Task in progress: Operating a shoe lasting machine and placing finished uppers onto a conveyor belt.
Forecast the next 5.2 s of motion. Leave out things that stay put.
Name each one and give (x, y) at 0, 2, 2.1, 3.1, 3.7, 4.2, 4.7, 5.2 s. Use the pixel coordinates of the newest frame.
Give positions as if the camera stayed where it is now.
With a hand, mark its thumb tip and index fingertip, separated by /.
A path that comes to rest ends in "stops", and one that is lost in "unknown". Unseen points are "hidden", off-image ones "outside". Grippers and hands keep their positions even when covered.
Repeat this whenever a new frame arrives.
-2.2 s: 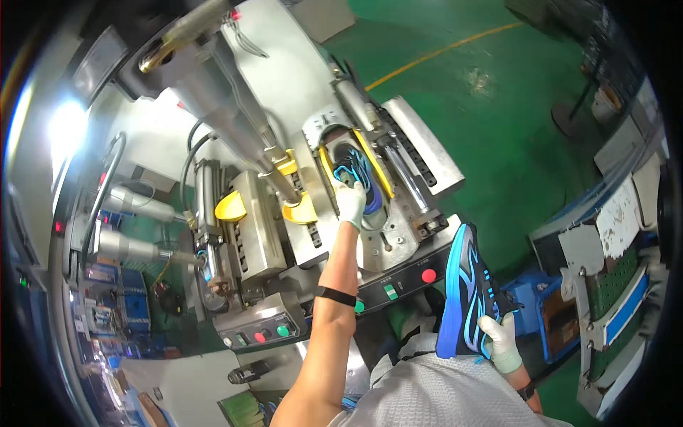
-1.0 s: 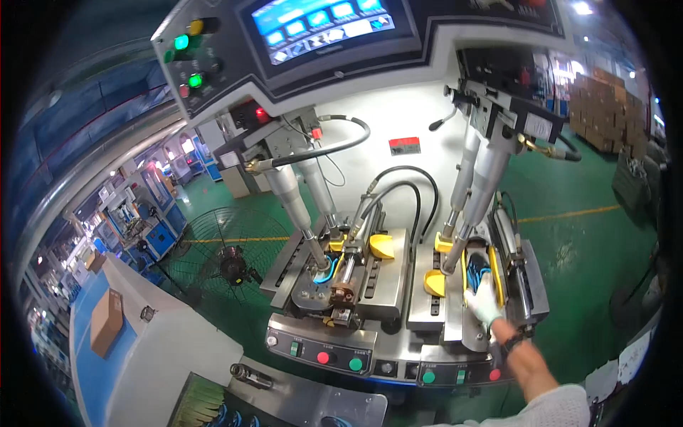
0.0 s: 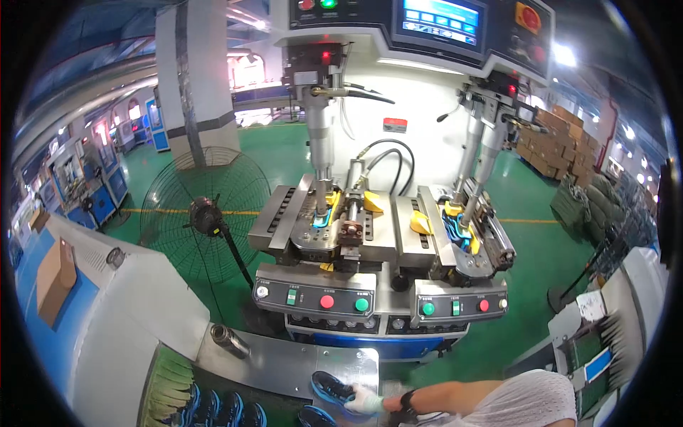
black and blue sneaker: (337, 391) outside stops
black and blue sneaker: (323, 215) (323, 215) (323, 215) (323, 215) (323, 215) (313, 239) (312, 244) (305, 387)
black and blue sneaker: hidden outside outside (304, 397) (399, 289) (431, 268) (403, 260) (325, 239)
left hand: outside (271, 418)/(270, 421) (248, 421)/(245, 423) (316, 417)/(294, 400) (338, 254)/(324, 245) (309, 245)/(294, 234) (298, 243)/(295, 252) (301, 417)/(298, 420)
right hand: (342, 407)/(345, 392) (461, 382)/(459, 373) (458, 381)/(456, 373) (358, 383)/(349, 396) (425, 298)/(401, 299) (452, 295)/(434, 286) (422, 269)/(412, 266) (316, 234)/(318, 231)

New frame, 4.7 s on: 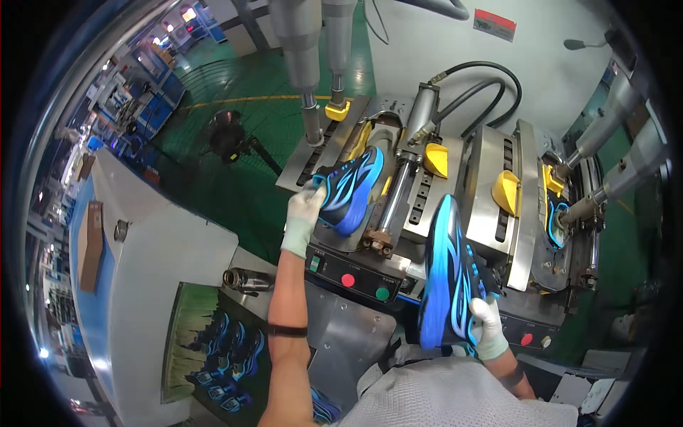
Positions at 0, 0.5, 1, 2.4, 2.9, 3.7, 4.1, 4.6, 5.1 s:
black and blue sneaker: (557, 219) (557, 219) (557, 219) (557, 219) (557, 219) (534, 217) (529, 227) (415, 359) (348, 377)
black and blue sneaker: (348, 190) (308, 350) (333, 388) (336, 393) (336, 393) (336, 393) (336, 393) (336, 393) (331, 388)
black and blue sneaker: (454, 278) (380, 167) (395, 162) (359, 154) stops
black and blue sneaker: (235, 401) (235, 401) (235, 401) (237, 408) (303, 385) (548, 370) (550, 356) (530, 224) (530, 222)
left hand: (327, 188)/(326, 195) (295, 374)/(294, 372) (354, 404)/(341, 409) (235, 403)/(233, 403) (330, 399)/(329, 390) (532, 232)/(516, 207) (514, 222)/(506, 211) (373, 373)/(368, 353) (351, 387)/(327, 388)
right hand: (471, 301)/(466, 277) (368, 160)/(371, 157) (376, 151)/(381, 152) (328, 393)/(317, 369) (335, 400)/(336, 379) (534, 395)/(541, 374) (540, 377)/(549, 360) (527, 219)/(535, 220) (523, 226)/(532, 220)

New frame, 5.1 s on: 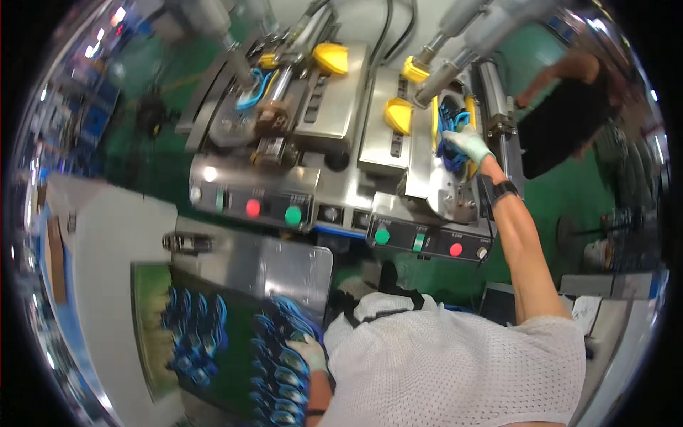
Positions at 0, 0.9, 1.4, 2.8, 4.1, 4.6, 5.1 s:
black and blue sneaker: (299, 323) (282, 313) (343, 318) (564, 359) stops
black and blue sneaker: (288, 340) (276, 332) (308, 313) (543, 410) stops
black and blue sneaker: (455, 133) (474, 123) stops
black and blue sneaker: (217, 326) (217, 326) (217, 326) (217, 326) (217, 326) (229, 320) (222, 324)
left hand: (308, 336)/(286, 342) (297, 339)/(272, 338) (307, 325)/(298, 305) (361, 312)/(357, 298) (248, 331)/(248, 327) (239, 327)/(225, 318) (210, 304)/(201, 281)
right hand: (445, 138)/(457, 132) (293, 333)/(291, 309) (344, 321)/(357, 304) (470, 335)/(478, 321) (440, 331)/(442, 333) (383, 309)/(393, 299) (256, 289)/(248, 306)

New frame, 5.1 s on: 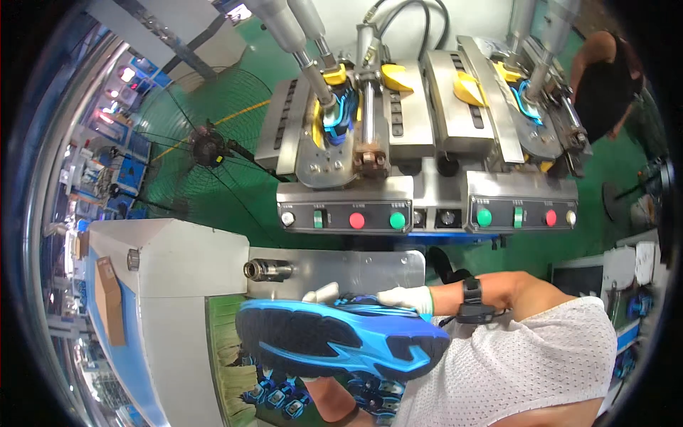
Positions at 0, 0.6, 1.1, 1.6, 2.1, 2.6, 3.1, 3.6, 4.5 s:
black and blue sneaker: (339, 113) (342, 123) (310, 159) (378, 354) (372, 340) (378, 350) stops
black and blue sneaker: (341, 337) (479, 169) (409, 151) (347, 122) (356, 103) (328, 110) stops
black and blue sneaker: (296, 405) (296, 405) (296, 405) (296, 405) (296, 405) (296, 405) (300, 407) (340, 379) (574, 252)
left hand: (328, 317)/(316, 295) (348, 117)/(321, 106) (312, 169)/(289, 164) (383, 355)/(369, 366) (395, 343)/(378, 359) (312, 403)/(301, 415) (295, 403)/(294, 405) (301, 376)/(321, 368) (530, 150)/(513, 130)
right hand: (370, 295)/(360, 316) (514, 208)/(487, 167) (432, 162)/(421, 156) (341, 118)/(345, 115) (330, 104)/(338, 106) (408, 222)/(388, 192) (407, 305)/(387, 287) (361, 391)/(339, 369) (579, 264)/(570, 252)

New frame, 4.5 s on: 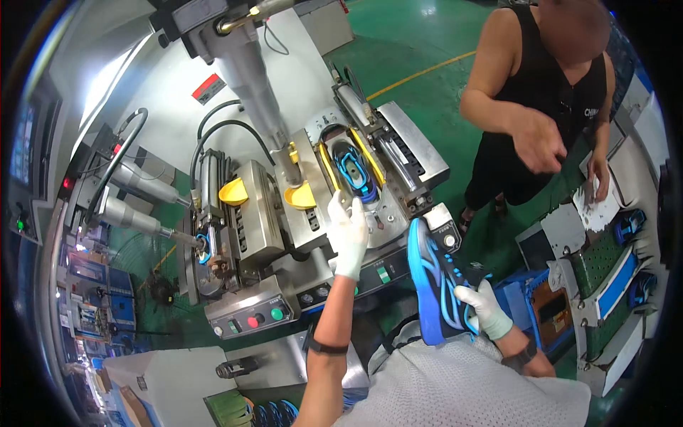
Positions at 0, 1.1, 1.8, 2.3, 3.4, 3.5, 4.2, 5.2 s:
black and blue sneaker: (342, 403) (342, 403) (342, 403) (342, 403) (513, 342) (531, 335) (616, 255) (616, 255)
black and blue sneaker: (353, 171) (337, 357) (355, 383) (340, 384) (551, 345) (567, 344) (625, 317) hidden
black and blue sneaker: (443, 283) (355, 175) (344, 171) (338, 161) stops
black and blue sneaker: (287, 421) (287, 421) (287, 421) (287, 421) hidden hidden hidden (304, 414)
left hand: (358, 204)/(337, 193) (327, 380)/(314, 368) (368, 395)/(358, 406) (358, 411)/(340, 421) (485, 358)/(470, 364) (506, 351)/(494, 354) (536, 307)/(536, 289) (317, 418)/(303, 417)
right hand: (457, 291)/(450, 276) (351, 165)/(360, 160) (335, 195)/(341, 171) (358, 338)/(334, 318) (541, 365)/(546, 354) (558, 363)/(563, 352) (565, 298)/(570, 284) (396, 319)/(400, 308)

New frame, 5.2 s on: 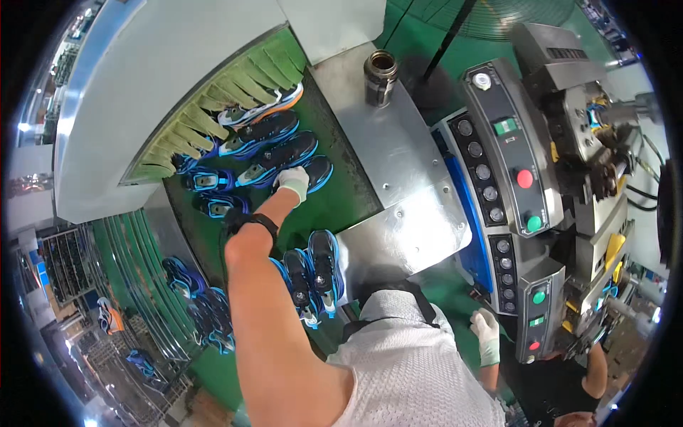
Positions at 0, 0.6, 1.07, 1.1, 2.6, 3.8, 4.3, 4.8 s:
black and blue sneaker: (596, 113) (596, 113) (596, 113) (596, 113) (587, 124) (356, 249) (363, 254) (363, 254)
black and blue sneaker: (304, 178) (477, 251) (574, 302) (578, 311) (581, 271) (561, 115) (581, 118) (581, 118)
left hand: (303, 198)/(294, 173) (427, 262)/(435, 204) (556, 221)/(562, 193) (558, 219)/(564, 191) (573, 118)/(572, 88) (371, 266)/(345, 260) (318, 241)/(290, 233) (225, 203)/(222, 201)
right hand: (478, 313)/(479, 307) (476, 266)/(456, 257) (553, 320)/(548, 289) (556, 324)/(553, 294) (569, 296)/(569, 276) (563, 115)/(564, 101) (501, 216)/(523, 186) (482, 272)/(500, 248)

